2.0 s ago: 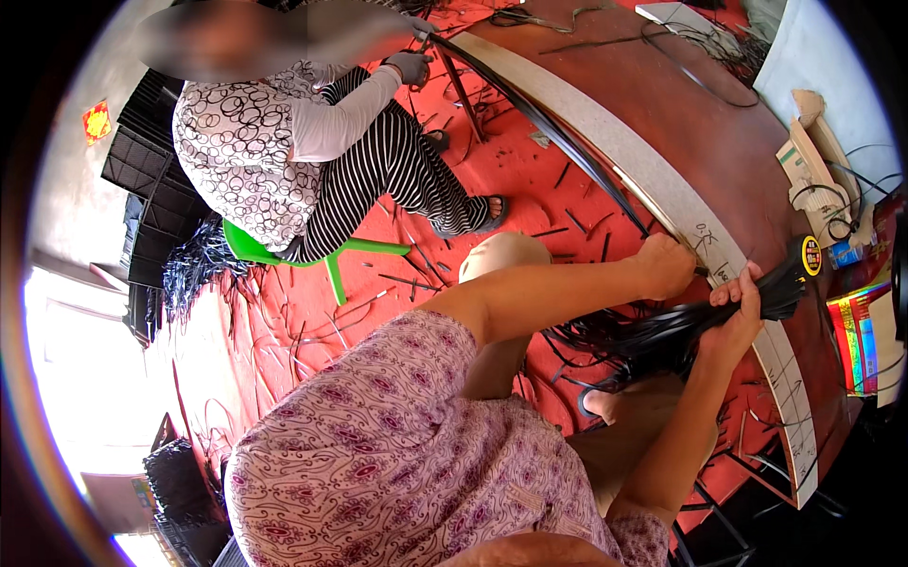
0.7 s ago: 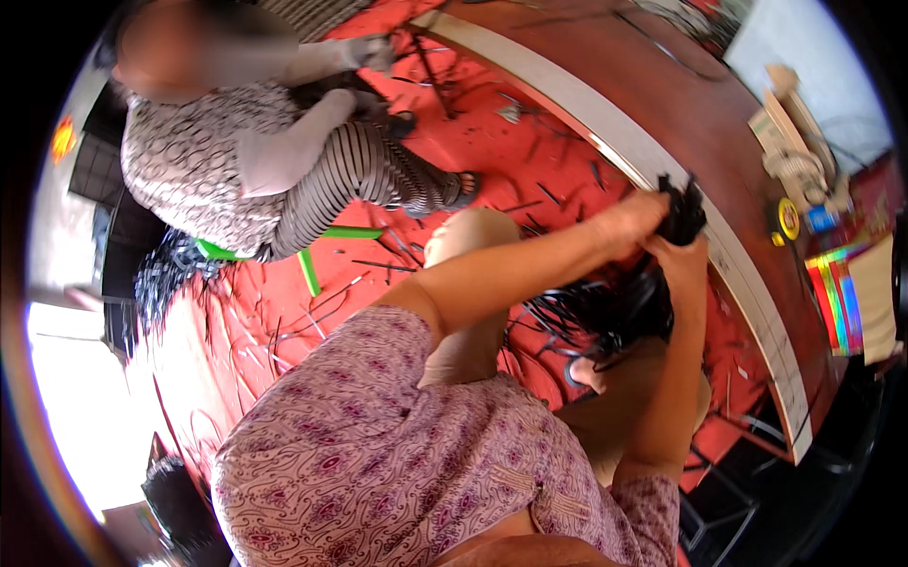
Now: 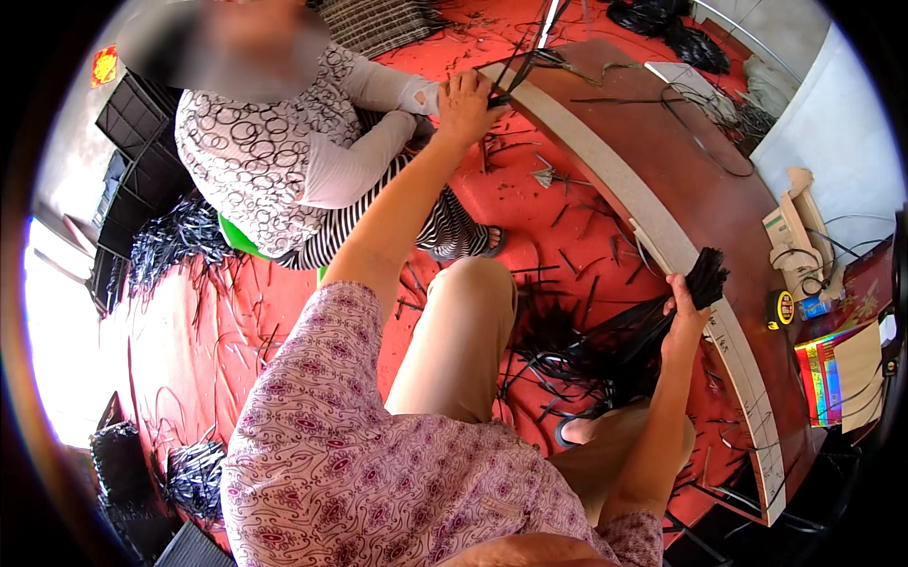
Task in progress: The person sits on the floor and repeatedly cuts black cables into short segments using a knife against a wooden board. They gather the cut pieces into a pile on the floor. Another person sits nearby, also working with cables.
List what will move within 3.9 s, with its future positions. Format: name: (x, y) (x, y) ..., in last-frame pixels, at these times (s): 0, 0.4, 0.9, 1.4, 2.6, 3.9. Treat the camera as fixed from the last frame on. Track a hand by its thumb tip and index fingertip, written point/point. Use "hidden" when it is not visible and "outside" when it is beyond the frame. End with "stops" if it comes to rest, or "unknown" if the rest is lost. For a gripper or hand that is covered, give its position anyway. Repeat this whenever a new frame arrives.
thick bundle of black strips: (641, 326) (661, 331) (671, 351) (673, 366) (664, 383) (648, 360)
thin bunch of black strips: (511, 82) (491, 92) (561, 176) (590, 197) (592, 218) (677, 272)
left hand: (505, 110)/(482, 75) (506, 109)/(494, 126) (672, 273)/(648, 268) (675, 316)/(664, 311) (680, 333)/(669, 325) (691, 278)/(687, 309)
right hand: (681, 274)/(678, 275) (723, 296)/(715, 296) (760, 311)/(749, 326) (744, 328)/(748, 324) (739, 343)/(738, 338) (677, 306)/(676, 307)

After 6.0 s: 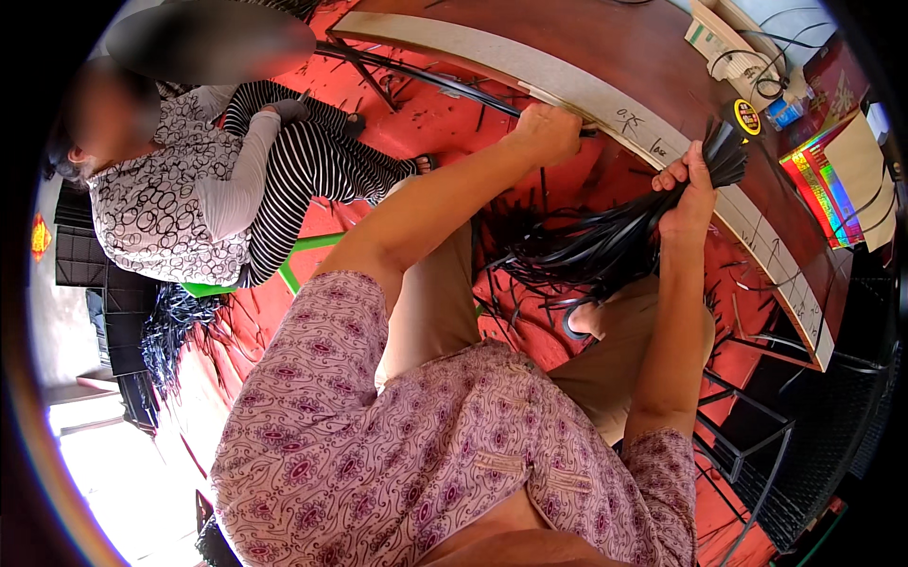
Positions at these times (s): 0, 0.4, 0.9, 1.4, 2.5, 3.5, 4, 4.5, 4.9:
thick bundle of black strips: (627, 228) (622, 226) (610, 248) (613, 258) (593, 246) (598, 215) (702, 314) (710, 555) (618, 394)
thin bunch of black strips: (447, 84) (483, 87) (457, 84) (461, 89) (595, 141) hidden hidden hidden hidden
left hand: (584, 136)/(573, 132) (621, 168)/(614, 166) (622, 185)/(615, 184) (624, 195)/(617, 191) (609, 146)/(618, 160) (611, 250)/(627, 153) (641, 376)/(677, 312) (739, 393)/(765, 383) (653, 379)/(689, 378)
right hand: (697, 144)/(691, 165) (696, 152)/(690, 170) (695, 172)/(685, 194) (694, 186)/(685, 208) (583, 185)/(596, 187) (658, 128)/(654, 154) unknown

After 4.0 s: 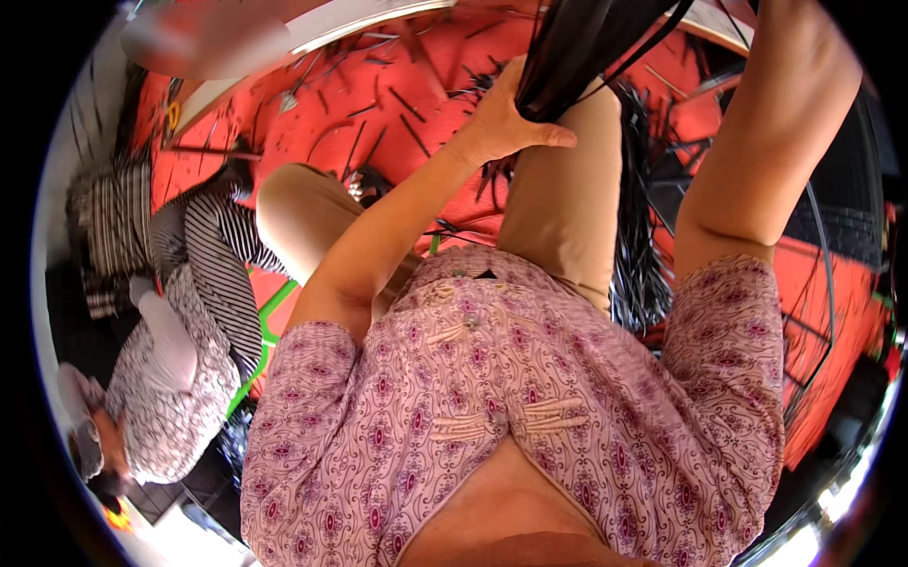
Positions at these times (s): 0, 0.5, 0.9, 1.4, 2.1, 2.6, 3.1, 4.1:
thick bundle of black strips: (579, 45) (832, 293) (613, 210) (588, 128) stops
thin bunch of black strips: hidden hidden hidden hidden (67, 344) (67, 344) (261, 106) (274, 91)
left hand: (573, 145)/(556, 66) (703, 95)/(722, 71) (622, 163)/(659, 140) (589, 93)/(573, 75) (264, 237)/(270, 235) (177, 285)/(107, 351) (252, 142)/(238, 130) (374, 33)/(370, 25)

